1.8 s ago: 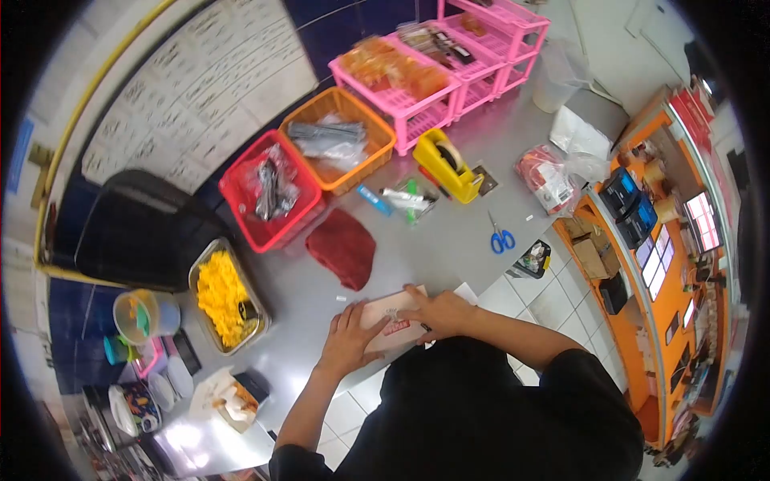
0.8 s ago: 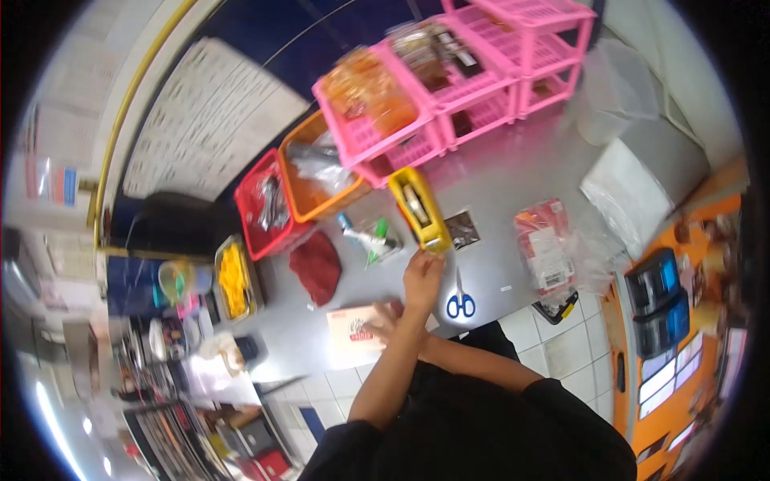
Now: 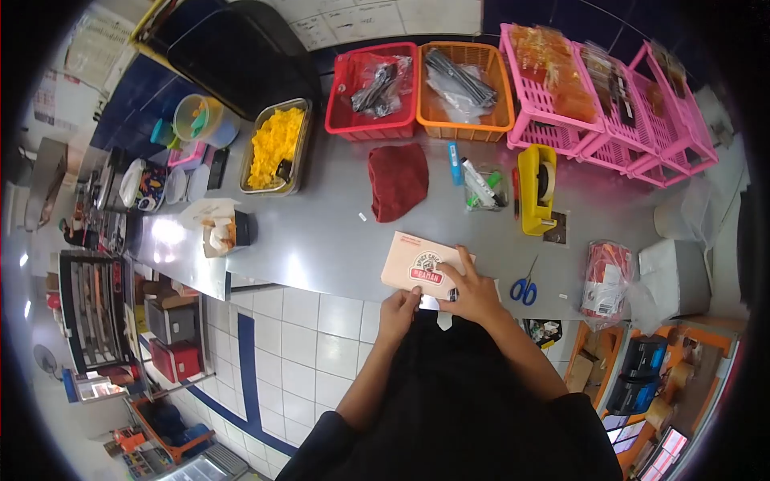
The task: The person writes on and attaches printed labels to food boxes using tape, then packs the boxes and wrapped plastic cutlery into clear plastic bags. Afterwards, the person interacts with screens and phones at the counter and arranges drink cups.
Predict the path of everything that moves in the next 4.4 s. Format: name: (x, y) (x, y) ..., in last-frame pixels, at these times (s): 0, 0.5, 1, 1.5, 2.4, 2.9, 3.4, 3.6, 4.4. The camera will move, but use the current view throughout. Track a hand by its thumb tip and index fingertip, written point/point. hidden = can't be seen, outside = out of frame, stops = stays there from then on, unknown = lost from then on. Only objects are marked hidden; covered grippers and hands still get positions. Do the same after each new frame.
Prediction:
pale pink food box with red logo: (426, 266) (425, 264) (441, 262) (443, 264) (451, 260) (451, 261) (446, 265) (445, 263) (468, 260)
white printed label: (446, 309) (460, 298) (470, 279) (456, 250) (446, 246) (449, 253) (448, 250) (449, 252) (468, 253)
left hand: (416, 288)/(416, 306) (411, 283)/(400, 286) (418, 237)/(406, 230) (452, 238)/(445, 216) (553, 205)/(545, 212) (535, 243)/(531, 244) (457, 223)/(436, 226) (442, 231)/(415, 235) (546, 212)/(538, 213)
right hand: (444, 301)/(440, 268) (437, 305)/(441, 271) (467, 283)/(475, 256) (465, 266)/(476, 240) (468, 272)/(472, 241) (464, 269)/(480, 222) (466, 276)/(483, 222) (465, 275)/(482, 222) (484, 267)/(506, 225)

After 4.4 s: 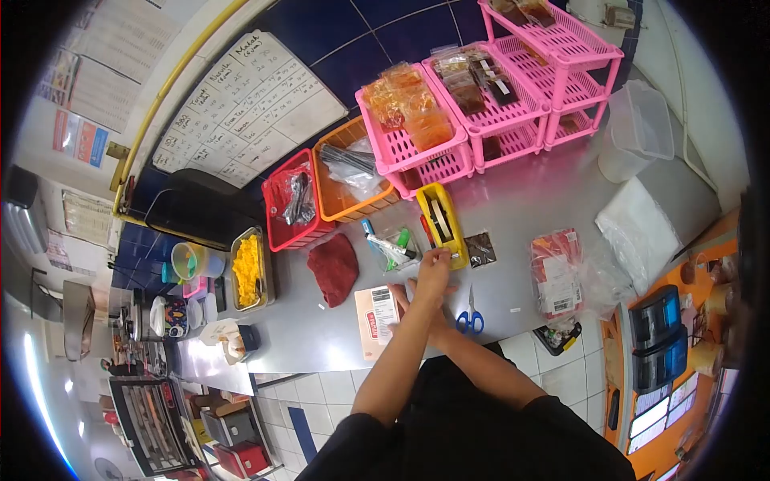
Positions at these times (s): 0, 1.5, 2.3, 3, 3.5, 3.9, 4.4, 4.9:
red pen: (427, 231) (427, 231) (400, 339) (372, 350) (369, 344) (373, 342) (368, 330) (367, 315)
left hand: (443, 248)/(444, 250) (397, 353)/(390, 337) (380, 346)/(388, 343) (372, 339)/(372, 338) (369, 333)/(369, 332) (375, 330)/(375, 329) (374, 321)/(374, 320) (374, 317)/(371, 317)
right hand: (394, 322)/(393, 282) (424, 272)/(422, 258) (395, 352)/(402, 346) (389, 342)/(381, 312) (388, 343)/(382, 307) (388, 341)/(386, 301) stops

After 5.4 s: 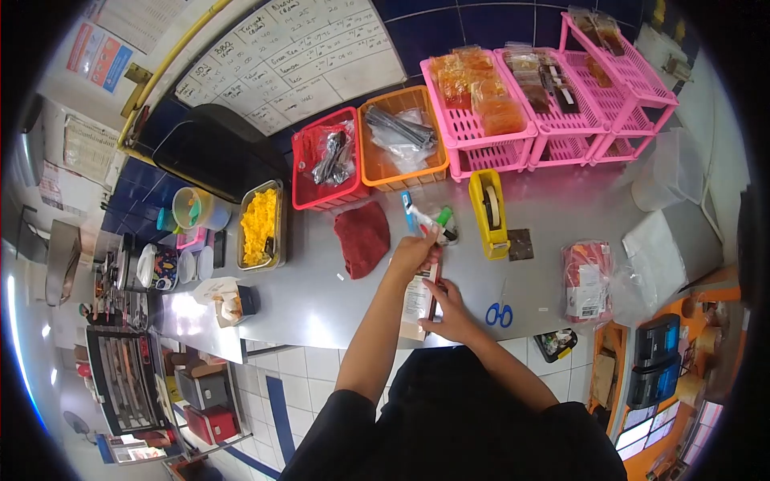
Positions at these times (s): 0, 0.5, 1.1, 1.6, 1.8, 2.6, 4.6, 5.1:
pale pink food box with red logo: (419, 301) (396, 284) (368, 255) stops
orange katsu food box: (232, 304) (222, 306) (237, 304) (299, 318) (304, 319) (315, 314) hidden (324, 326)
white printed label: (419, 297) (404, 277) (374, 249) stops
white printed label: hidden hidden hidden hidden hidden (433, 317) (477, 296) (477, 296)
red pen: (433, 236) (426, 218) stops
left hand: (439, 230)/(439, 250) (240, 298)/(240, 300) (212, 303)/(215, 302) (277, 319)/(284, 317) (286, 314)/(294, 313) (414, 317)/(416, 299) unknown
right hand: (422, 324)/(427, 281) (412, 305)/(418, 277) (377, 275)/(390, 259) (309, 320)/(314, 309) (304, 310)/(306, 299) (483, 264)/(506, 257) unknown

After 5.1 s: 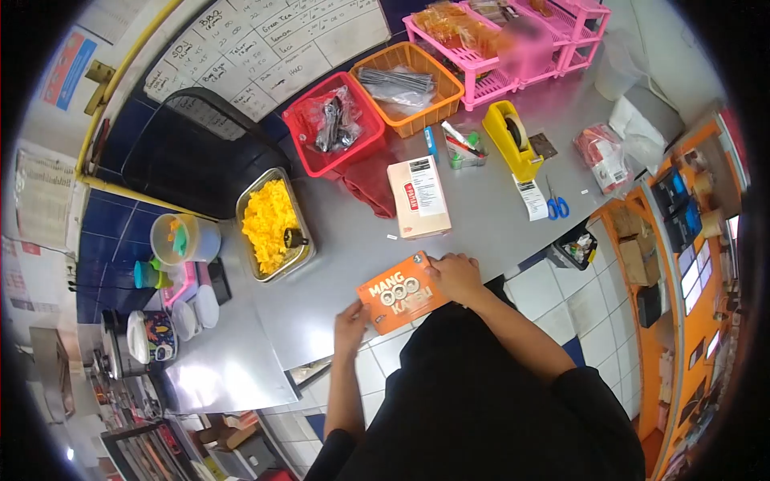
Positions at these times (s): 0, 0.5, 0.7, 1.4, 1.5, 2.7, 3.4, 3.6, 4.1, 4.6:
orange katsu food box: (402, 292) (406, 296) (426, 286) (481, 244) (478, 247) (488, 251) (482, 215) stops
white printed label: (532, 198) (532, 198) (532, 198) (532, 198) (532, 198) (532, 198) (532, 198) (532, 198) (560, 215) (550, 194)
left hand: (368, 306)/(362, 297) (396, 328)/(396, 281) (414, 314)/(426, 278) (532, 150)/(532, 150) (535, 157)/(534, 156) (483, 273)/(475, 274) (523, 168)/(509, 164) (524, 144)/(523, 155) (539, 155)/(537, 157) (515, 192)/(512, 194)
right hand: (430, 271)/(429, 258) (442, 308)/(411, 287) (459, 306)/(435, 279) (510, 254)/(499, 228) (507, 257)/(494, 233) (517, 268)/(508, 238) (553, 206)/(554, 191) (556, 200)/(560, 187) (564, 211)/(565, 196) (565, 204)/(557, 180)

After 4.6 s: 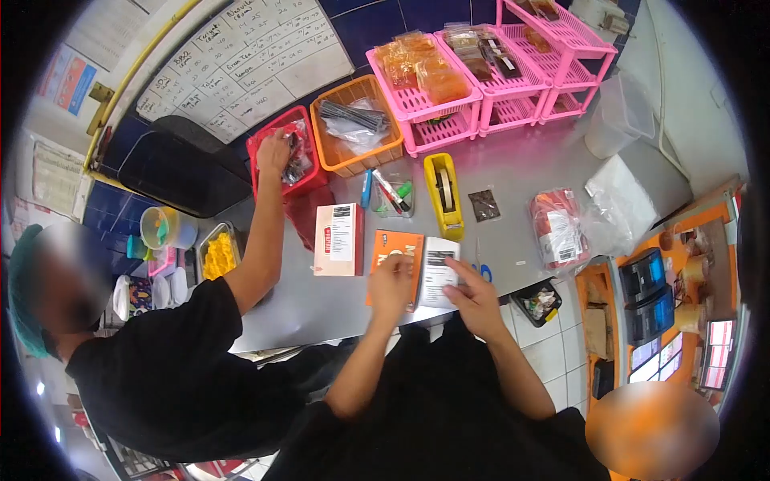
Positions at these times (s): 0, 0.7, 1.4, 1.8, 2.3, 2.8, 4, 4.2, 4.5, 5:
pale pink food box with red logo: (339, 239) (339, 239) (339, 239) (339, 239) (339, 239) (339, 239) (470, 271) (496, 255) stops
white printed label: (342, 233) (342, 233) (342, 233) (342, 233) (342, 233) (342, 233) (476, 266) (505, 252) (512, 242) (508, 248)
white printed label: (439, 272) (406, 263) (408, 243) (406, 261) stops
plastic-wrapped red pack with white label: (559, 228) (559, 228) (559, 228) (559, 228) (559, 228) (559, 228) (559, 228) (559, 228) (559, 228) (557, 164)
clear plastic bag: hidden hidden hidden hidden hidden hidden (622, 201) (621, 202) (620, 214) (714, 219)
left hand: (407, 260)/(407, 260) (406, 239)/(407, 226) (452, 216)/(449, 220) (461, 232)/(458, 235) (446, 260)/(443, 255) (396, 301)/(377, 299) (514, 282)/(477, 235) (532, 266)/(507, 225) (561, 260)/(545, 225) (575, 199)/(580, 178)
right hand: (446, 288)/(446, 260) (411, 279)/(420, 235) (413, 280)/(422, 248) (413, 281)/(417, 257) (421, 275)/(416, 256) (411, 289)/(412, 255) (620, 206)/(622, 205) (619, 206)/(620, 204) (623, 202)/(622, 202) unknown

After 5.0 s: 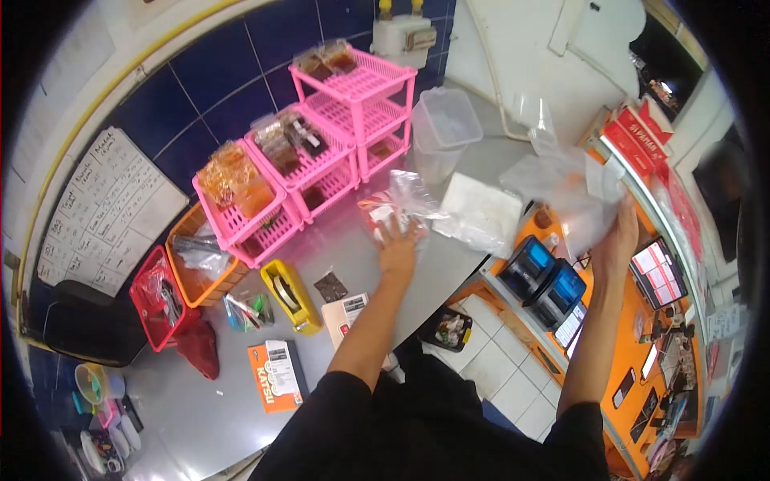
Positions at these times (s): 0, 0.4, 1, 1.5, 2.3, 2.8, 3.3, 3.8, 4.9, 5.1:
pale pink food box with red logo: (346, 320) (346, 320) (346, 320) (346, 320) (346, 320) (346, 320) (350, 334) (407, 426) (371, 289) (371, 289)
white printed label: (356, 310) (356, 310) (356, 310) (356, 310) (356, 310) (356, 310) (354, 308) hidden (338, 301) hidden
clear plastic bag: (568, 190) (439, 384) (424, 410) (456, 363) (505, 363) (446, 423) (344, 460) (382, 421) (357, 296) (357, 296)
left hand: (414, 243)/(413, 221) (431, 358)/(440, 359) (430, 409)/(443, 415) (432, 340)/(425, 327) (461, 384)/(457, 388) (423, 445)/(413, 433) (336, 443)/(335, 439) (402, 448)/(409, 431) (160, 319)/(156, 318) (169, 308)/(162, 312)
right hand: (626, 199)/(610, 185) (456, 386)/(457, 384) (405, 407)/(398, 403) (507, 398)/(501, 387) (561, 354)/(557, 344) (469, 399)/(460, 393) (327, 349)/(340, 298) (410, 438)/(384, 404) (400, 258)/(406, 265) (186, 341)/(182, 332)

